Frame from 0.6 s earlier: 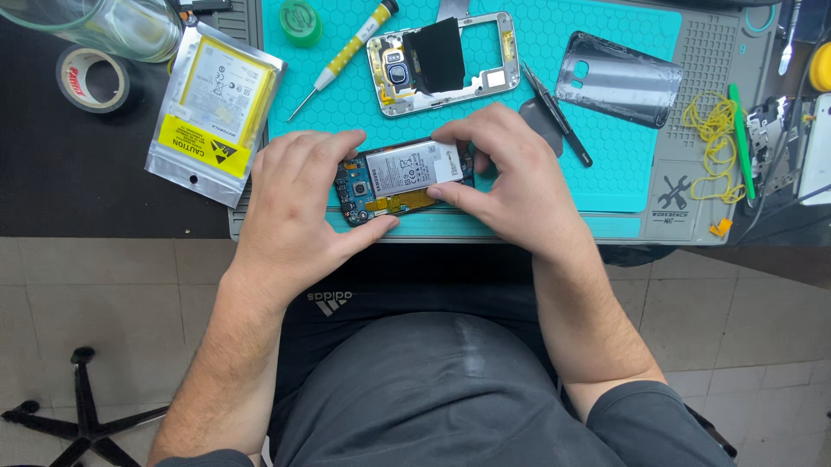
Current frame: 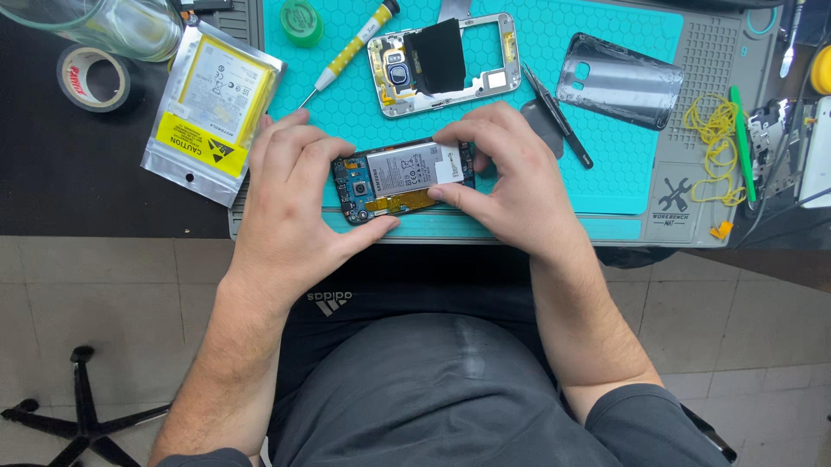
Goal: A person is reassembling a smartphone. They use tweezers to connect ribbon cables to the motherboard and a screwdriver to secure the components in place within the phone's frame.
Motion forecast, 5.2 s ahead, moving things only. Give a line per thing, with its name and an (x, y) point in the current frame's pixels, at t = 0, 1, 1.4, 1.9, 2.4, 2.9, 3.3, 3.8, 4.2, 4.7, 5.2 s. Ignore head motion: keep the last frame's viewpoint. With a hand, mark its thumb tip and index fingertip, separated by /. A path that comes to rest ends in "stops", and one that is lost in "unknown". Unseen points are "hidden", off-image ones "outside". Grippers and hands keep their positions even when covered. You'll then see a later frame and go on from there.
silver phone battery with orange connector: (413, 167) (412, 167) (412, 169) (412, 168) (415, 168) (431, 157) (436, 175) (444, 175) (454, 173) stops
left hand: (393, 221)/(349, 154) (350, 166)/(328, 178) (348, 171)/(324, 179) (351, 188)/(334, 151) (366, 227)/(336, 161) (365, 227)/(338, 156) (381, 184)/(379, 146) (413, 168)/(401, 162) (432, 177)/(418, 195) (434, 172)/(419, 185) (404, 156)/(402, 159)
right hand: (427, 187)/(439, 142) (427, 188)/(438, 142) (426, 187)/(439, 141) (426, 186)/(439, 140) (427, 188)/(443, 144) (442, 182)/(466, 133) (459, 205)/(466, 147) (448, 197)/(456, 185) (475, 193)/(467, 188) (471, 193)/(462, 183) (466, 193)/(465, 181)

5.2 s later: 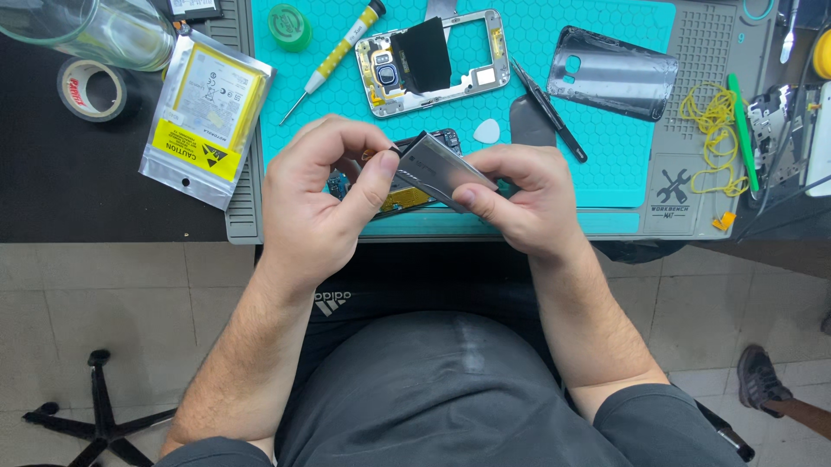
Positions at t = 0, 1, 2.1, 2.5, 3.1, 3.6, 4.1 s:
silver phone battery with orange connector: (441, 170) (417, 177) (467, 133) (507, 118) (485, 116) (479, 117) (478, 116)
left hand: (391, 155)/(390, 158) (381, 188)/(354, 161) (377, 168)/(344, 117) (333, 148)/(314, 144) (416, 217)/(402, 182) (415, 211)/(408, 186) (414, 210)/(409, 196)
right hand: (456, 191)/(457, 179) (438, 201)/(461, 140) (485, 159)/(493, 131) (502, 137)/(519, 128) (497, 140)/(509, 129) stops

